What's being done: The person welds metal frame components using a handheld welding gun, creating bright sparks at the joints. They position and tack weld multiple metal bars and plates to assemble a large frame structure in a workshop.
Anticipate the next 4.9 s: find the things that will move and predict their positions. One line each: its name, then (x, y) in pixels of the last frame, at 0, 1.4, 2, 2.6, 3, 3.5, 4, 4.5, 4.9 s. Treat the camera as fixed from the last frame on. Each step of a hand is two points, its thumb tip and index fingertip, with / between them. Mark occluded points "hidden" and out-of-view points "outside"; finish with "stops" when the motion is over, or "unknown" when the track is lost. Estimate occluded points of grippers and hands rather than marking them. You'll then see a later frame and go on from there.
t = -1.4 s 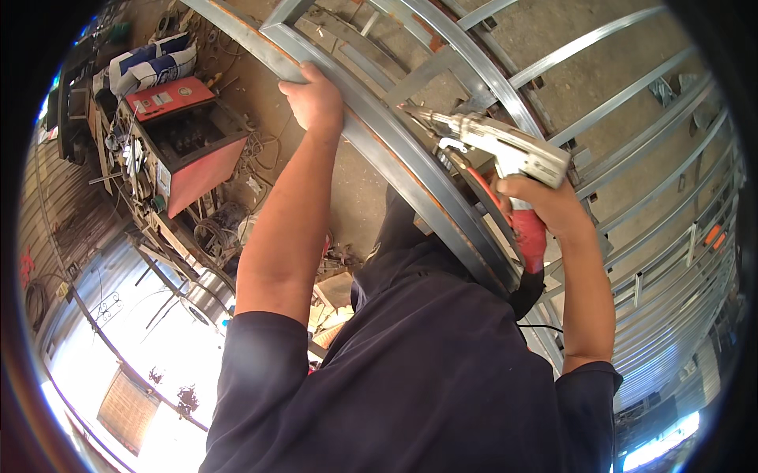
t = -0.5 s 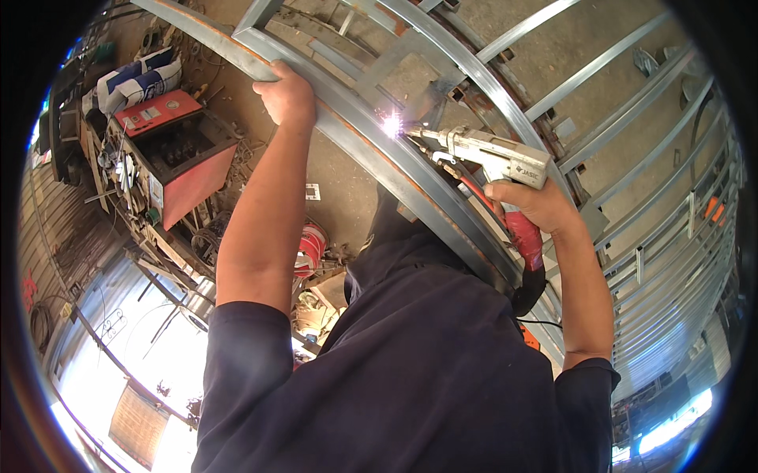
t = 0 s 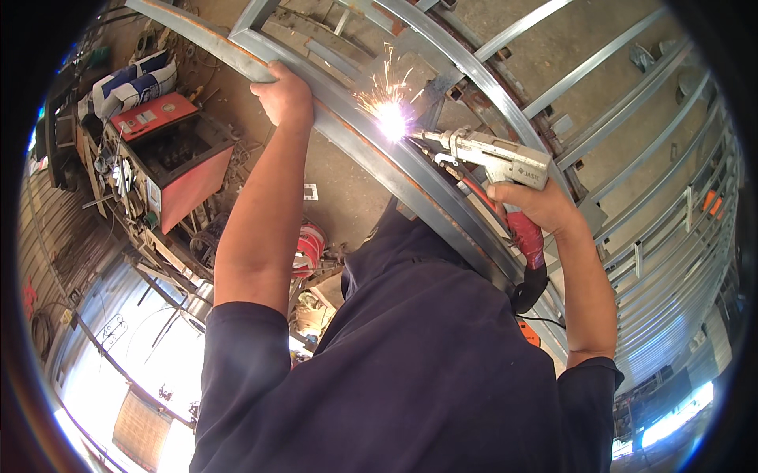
handheld welding gun with red taped grip: (505, 163) (582, 295) (580, 313) (577, 287) (571, 281) (570, 281) (572, 283) (573, 285) (580, 299)
rectangular galvanized metal plate: hidden (577, 230) (573, 226) (570, 219) (570, 216) (571, 216) (574, 224) stops
left hand: (275, 62)/(263, 87) (410, 151)/(360, 137) (530, 227)/(527, 209) (526, 224)/(522, 209) (526, 225)/(521, 210) (527, 225)/(522, 212) (520, 217)/(505, 201) (478, 261)/(463, 255) (479, 263)/(464, 258)
right hand: (492, 191)/(482, 156) (575, 318)/(576, 289) (575, 333)/(574, 304) (572, 305)/(569, 283) (565, 301)/(562, 278) (562, 302)/(559, 276) (564, 304)/(560, 281) (566, 305)/(562, 284) (575, 317)/(574, 297)

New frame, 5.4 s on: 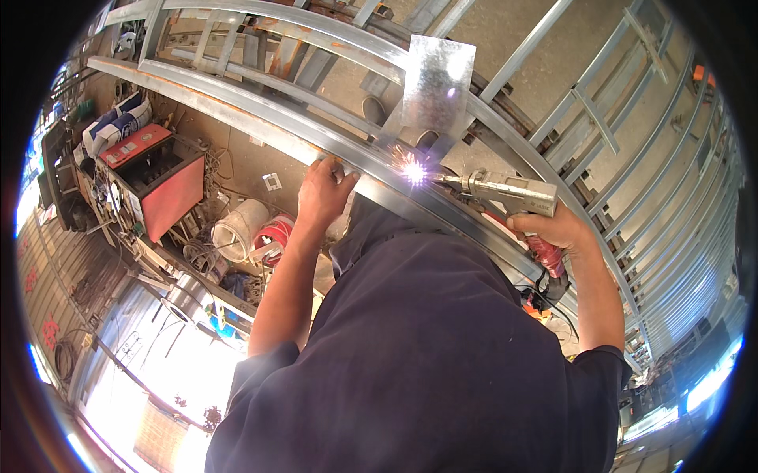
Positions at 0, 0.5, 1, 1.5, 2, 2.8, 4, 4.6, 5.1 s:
handheld welding gun with red taped grip: (515, 196) (516, 197) (519, 199) (526, 204) (548, 219) (434, 173) (443, 173) (457, 200) (479, 208)
rectangular galvanized metal plate: (437, 83) (437, 83) (437, 83) (437, 83) (436, 80) (294, 123) (308, 132) stops
left hand: (356, 177)/(338, 177) (355, 178)/(337, 176) (355, 174)/(335, 176) (373, 121)/(357, 116) (412, 88)/(397, 73) (279, 105)/(286, 95) (296, 113)/(299, 105) stops
right hand: (512, 224)/(508, 199) (512, 226)/(507, 199) (514, 227)/(513, 200) (524, 235)/(521, 207) (536, 247)/(534, 227) (431, 197)/(445, 144) (444, 196)/(450, 144) (447, 219)/(468, 173) (469, 226)/(492, 183)

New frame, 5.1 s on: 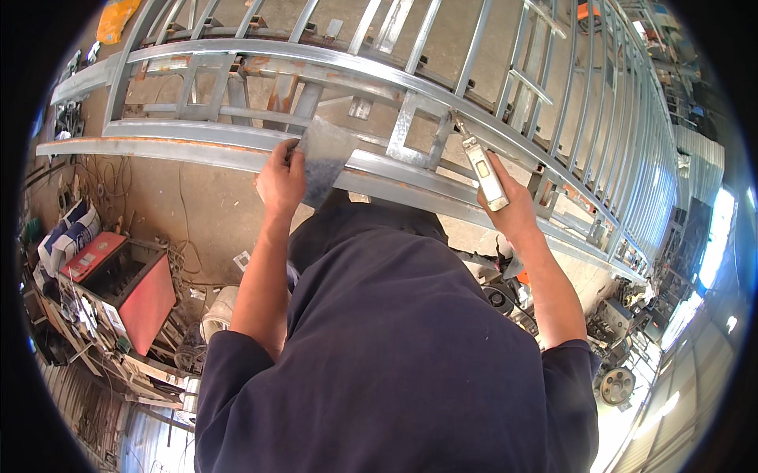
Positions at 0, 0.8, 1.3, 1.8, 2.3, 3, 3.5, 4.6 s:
handheld welding gun with red taped grip: (486, 175) (487, 174) (490, 175) (524, 194) (523, 179) (493, 155) (490, 156) (512, 171)
rectangular galvanized metal plate: (323, 161) (324, 160) (324, 161) (324, 160) (320, 163) (384, 152) (395, 136) (361, 159)
metal bar jig with two crosspieces: (534, 61) (534, 61) (534, 61) (534, 61) (534, 61) (534, 61) (534, 61) (567, 48)
left hand: (299, 149)/(295, 143) (296, 150)/(294, 144) (296, 151)/(294, 144) (294, 150)/(291, 142) (293, 155)/(294, 150) (351, 141)/(350, 137) (364, 123)/(366, 121) (328, 157)/(333, 154)
right hand: (482, 194)/(489, 151) (486, 196)/(491, 150) (488, 196)/(493, 151) (505, 213)/(515, 174) (502, 202)/(498, 168) (476, 178)/(471, 146) (477, 179)/(480, 167) (547, 53)/(566, 53)

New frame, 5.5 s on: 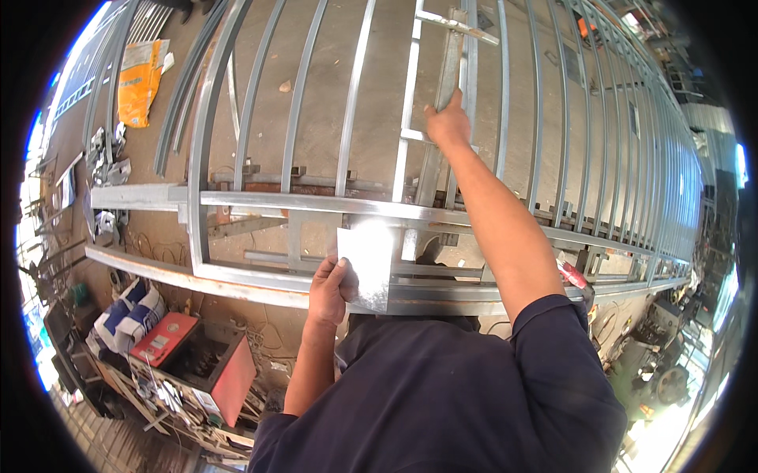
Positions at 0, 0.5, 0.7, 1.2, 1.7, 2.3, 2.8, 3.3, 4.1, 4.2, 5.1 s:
handheld welding gun with red taped grip: (571, 276) (571, 276) (571, 276) (571, 276) (571, 276) (571, 276) (571, 276) (558, 294) hidden hidden (494, 29)
rectangular galvanized metal plate: (365, 267) (378, 179) (403, 139) (458, 27) (440, 6) (440, 11) outside (426, 9) (437, 13) stops
left hand: (342, 261)/(346, 263) (352, 170)/(354, 170) (376, 125)/(379, 125) (436, 12)/(428, 14) outside/(431, 2) (427, 4)/(425, 7) (408, 1)/(406, 7) (416, 2)/(414, 5) (426, 6)/(427, 8) (428, 6)/(428, 8) (430, 1)/(428, 5)
right hand: (429, 108)/(460, 93) (425, 120)/(453, 100) (421, 124)/(447, 103) (481, 25)/(477, 24) (455, 2)/(458, 2) (453, 12)/(455, 15) (604, 213)/(609, 209) (540, 303)/(546, 293) (633, 295)/(646, 272) (639, 278)/(652, 256) (483, 9)/(476, 13)

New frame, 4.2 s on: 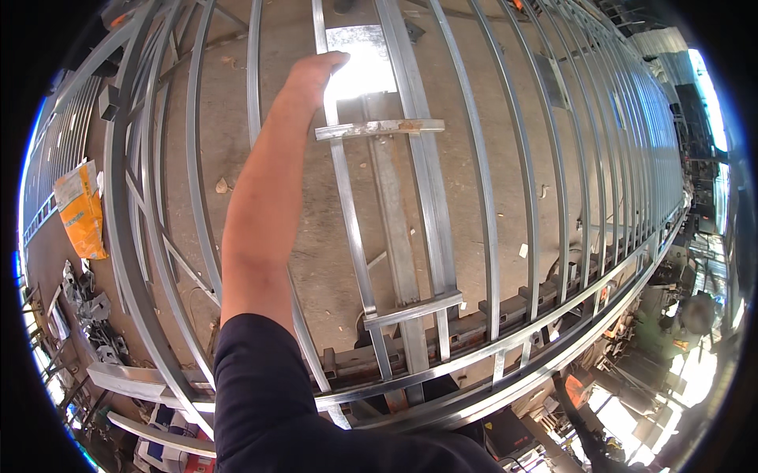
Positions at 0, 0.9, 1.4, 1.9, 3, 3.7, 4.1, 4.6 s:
handheld welding gun with red taped grip: hidden (451, 89) (431, 87) (426, 87) (425, 87) (427, 85) (474, 97) (486, 122)
right hand: (650, 367)/(665, 339) (431, 59)/(419, 65) (414, 65)/(404, 70) (407, 69)/(399, 74) (404, 68)/(397, 73) (407, 74)/(401, 80) (459, 67)/(443, 68) (477, 105)/(456, 110)

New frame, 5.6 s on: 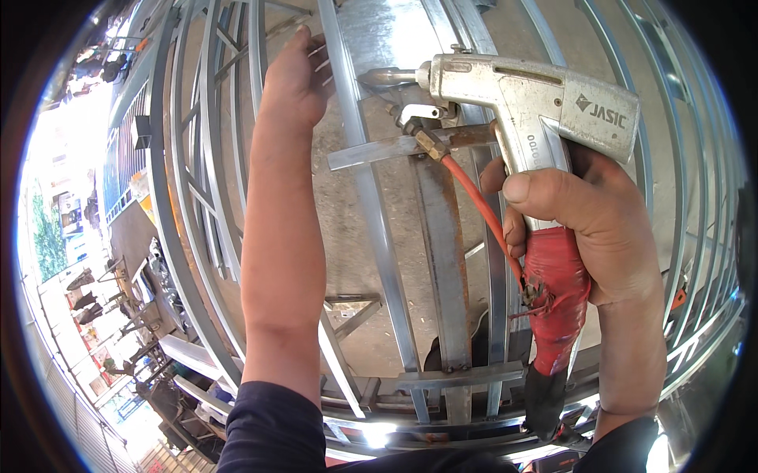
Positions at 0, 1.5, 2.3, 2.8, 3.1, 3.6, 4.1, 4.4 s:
handheld welding gun with red taped grip: (539, 148) (525, 150) (585, 122) hidden outside outside (442, 1) (443, 2)
left hand: (303, 31)/(326, 36) (229, 41)/(241, 40) (263, 23)/(283, 29) (401, 31)/(398, 36) (395, 34)/(392, 53) (414, 54)/(429, 49) (403, 27)/(409, 22) (339, 14)/(327, 15)
right hand: (515, 184)/(495, 166) (491, 185)/(498, 154) (551, 170)/(557, 107) unknown

